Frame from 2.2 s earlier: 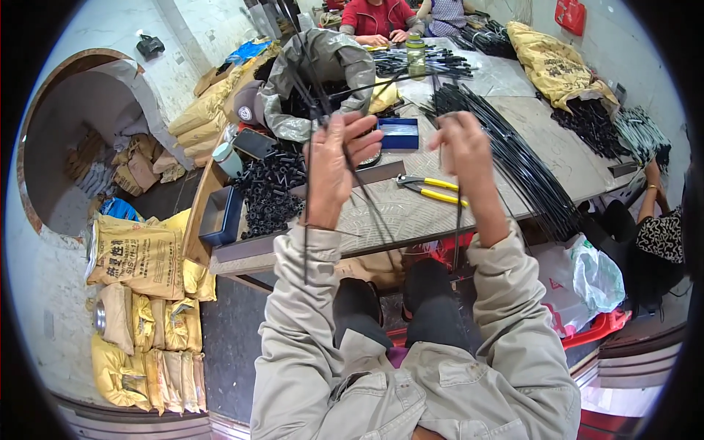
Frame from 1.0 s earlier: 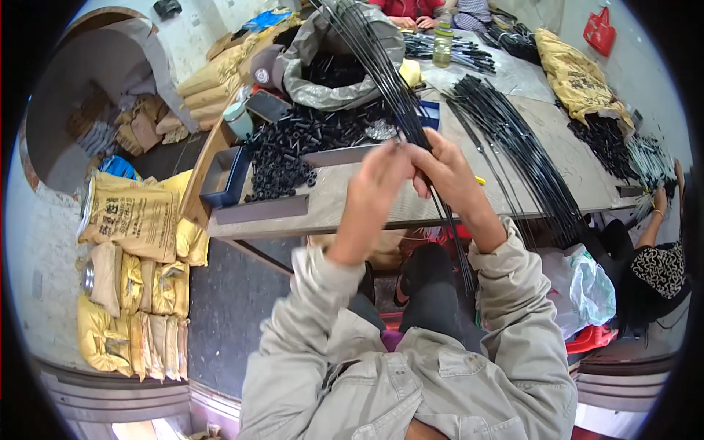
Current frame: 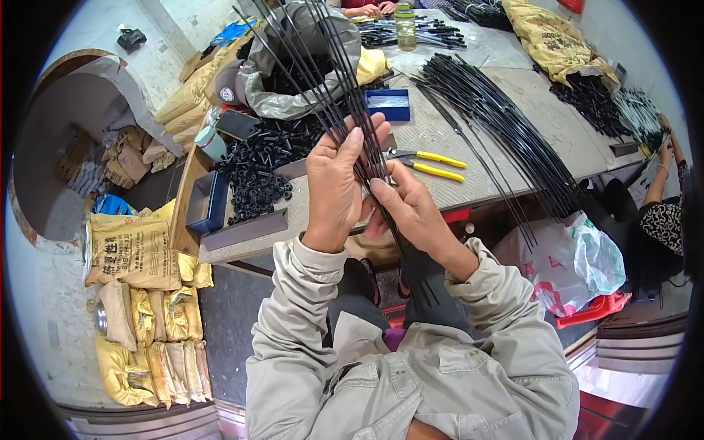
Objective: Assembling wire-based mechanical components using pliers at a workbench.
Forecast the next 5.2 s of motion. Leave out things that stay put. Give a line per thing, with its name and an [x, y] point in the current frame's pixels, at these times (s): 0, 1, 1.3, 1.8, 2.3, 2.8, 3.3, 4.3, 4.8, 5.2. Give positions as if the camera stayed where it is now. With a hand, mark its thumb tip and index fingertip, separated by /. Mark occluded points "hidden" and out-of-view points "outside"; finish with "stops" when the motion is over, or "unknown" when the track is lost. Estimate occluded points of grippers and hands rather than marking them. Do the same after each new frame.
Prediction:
bundle of black umbrella ribs: [361, 148] [342, 203] [336, 223] [345, 218] [336, 211] [343, 208] [345, 211] [342, 217] stops
left hand: [353, 128]/[366, 118] [338, 184]/[346, 174] [296, 170]/[308, 138] [359, 239]/[353, 194] [352, 231]/[353, 190] [345, 228]/[352, 197] [351, 233]/[353, 192] [333, 225]/[349, 192] [335, 223]/[347, 193] [346, 228]/[347, 192]
right hand: [377, 180]/[371, 181] [368, 255]/[355, 252] [359, 265]/[352, 263] [366, 254]/[359, 242] [347, 320]/[318, 312] [390, 97]/[388, 97] [394, 105]/[395, 103] [361, 134]/[354, 134] [357, 135]/[350, 135] [355, 136]/[349, 137]

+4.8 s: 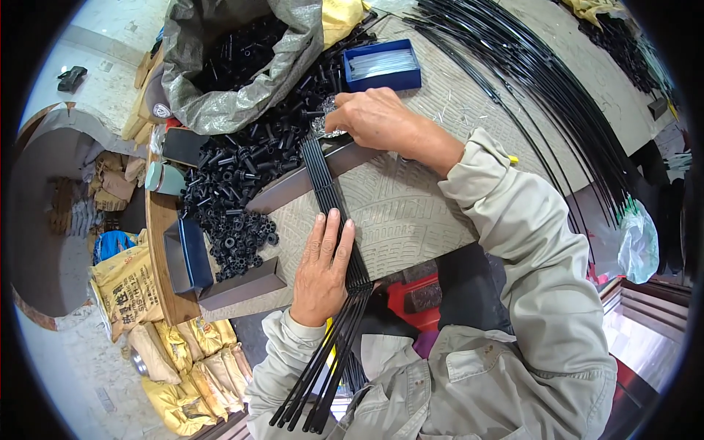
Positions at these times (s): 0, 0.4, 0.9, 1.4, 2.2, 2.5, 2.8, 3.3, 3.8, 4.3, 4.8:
bundle of black umbrella ribs: [352, 258] [352, 260] [353, 259] [354, 257] [354, 260] [356, 258] [365, 282] hidden hidden hidden hidden
short silver wire: [321, 134] [321, 137] [318, 138] [318, 139] [313, 141] [308, 144] [317, 164] hidden hidden hidden hidden
left hand: [344, 262]/[351, 223] [359, 266]/[351, 223] [344, 264]/[353, 222] [382, 286]/[358, 226] [381, 282]/[355, 224] [382, 282]/[351, 220] [396, 305]/[363, 240] unknown
right hand: [345, 125]/[333, 128] [342, 127]/[333, 130] [338, 127]/[331, 129] [337, 129]/[333, 128] [335, 124]/[334, 124] [354, 61]/[351, 55] [391, 57]/[385, 59] [349, 137]/[340, 140] stops

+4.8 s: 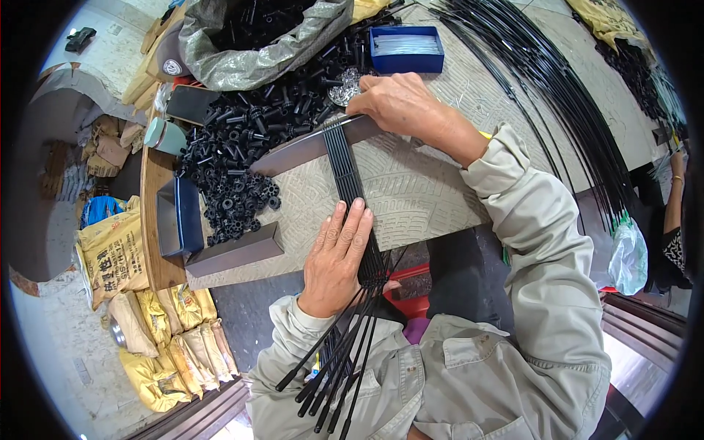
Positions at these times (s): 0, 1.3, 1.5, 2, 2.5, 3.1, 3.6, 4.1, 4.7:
bundle of black umbrella ribs: hidden [369, 254] [368, 246] [368, 221] [368, 216] [362, 342] [362, 333] [350, 342] [388, 317]
short silver wire: hidden [333, 127] [327, 121] [318, 111] [320, 119] [304, 261] [298, 241] [284, 231] [306, 157]
short silver wire: [342, 121] [337, 121] [326, 115] [308, 108] [311, 115] hidden hidden hidden hidden
short silver wire: hidden hidden hidden hidden [404, 27] [380, 306] [375, 318] [368, 333] hidden
right hand: [365, 107]/[356, 109] [360, 104]/[358, 102] [368, 69]/[365, 67] [403, 32]/[407, 34] [417, 23]/[412, 25] [452, 285]/[407, 319] [462, 297]/[404, 344] [410, 357]/[382, 376] outside

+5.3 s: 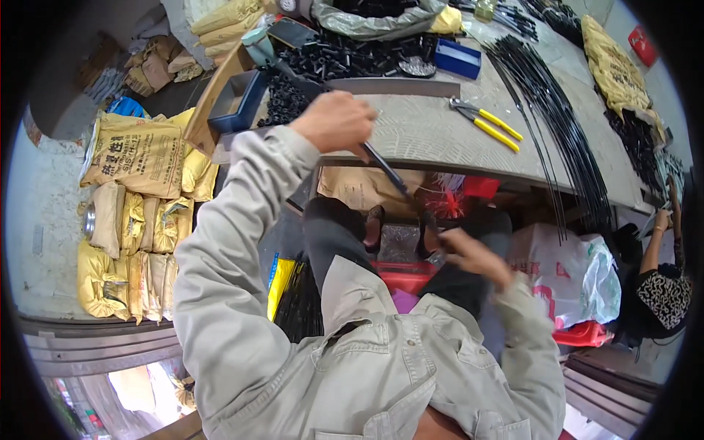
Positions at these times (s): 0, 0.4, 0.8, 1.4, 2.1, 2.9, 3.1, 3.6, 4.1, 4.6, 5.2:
bundle of black umbrella ribs: [394, 178] [408, 206] [401, 218] [397, 228] [382, 213] [380, 223] [386, 231] [388, 243] [393, 253] [383, 269] [378, 265]
short silver wire: hidden hidden hidden [392, 185] [387, 185] [386, 182] [389, 182] [390, 187] [401, 199] [407, 183] [400, 182]
short silver wire: hidden hidden hidden [392, 179] [388, 182] [387, 177] [390, 177] [390, 181] [402, 193] [410, 176] [391, 176]
handful of black plastic runners: hidden hidden hidden hidden [391, 11] [362, 2] [348, 51] [362, 62] stops
left hand: [361, 158]/[358, 138] [408, 243]/[408, 232] [402, 214]/[407, 210] [401, 191]/[408, 207] [393, 190]/[401, 200] [390, 186]/[399, 200] [394, 187]/[405, 201] [396, 191]/[408, 207] [407, 203]/[417, 218] [414, 193]/[422, 204] [392, 183]/[408, 195]
right hand: [450, 262]/[444, 246] [402, 266]/[395, 261] [396, 259]/[390, 251] [393, 96]/[373, 96] [388, 24]/[390, 7] [353, 1]/outside [350, 54]/[345, 44] [368, 82]/[362, 72] [368, 182]/[348, 183] [394, 109]/[373, 102] [426, 208]/[409, 203]

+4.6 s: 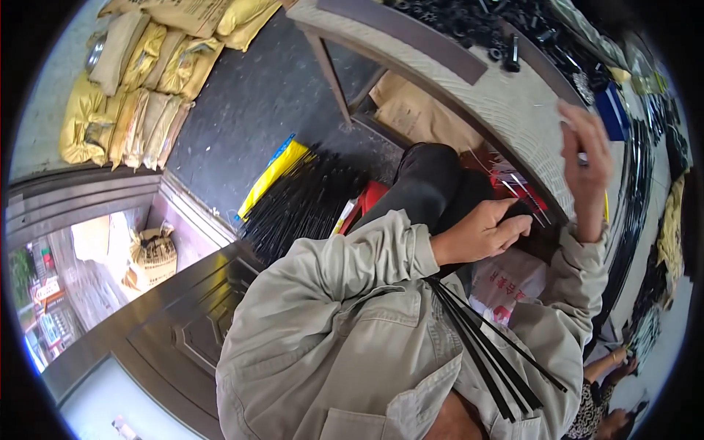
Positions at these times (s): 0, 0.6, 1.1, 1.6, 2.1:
bundle of black umbrella ribs: [445, 269] [440, 259] [477, 257] [469, 250] [462, 249]
short silver wire: [524, 202] [518, 196] [513, 190] [508, 181] [501, 179]
short silver wire: [531, 199] [510, 178] [519, 186] [512, 175] [506, 172]
left hand: [526, 221]/[521, 232] [510, 190]/[511, 207] [495, 177]/[511, 214] [511, 188]/[513, 196] [503, 186]/[505, 191]
right hand: [564, 123]/[557, 102] [533, 253]/[525, 241] [529, 353]/[552, 276] [572, 73]/[573, 74] [528, 25]/[525, 22]

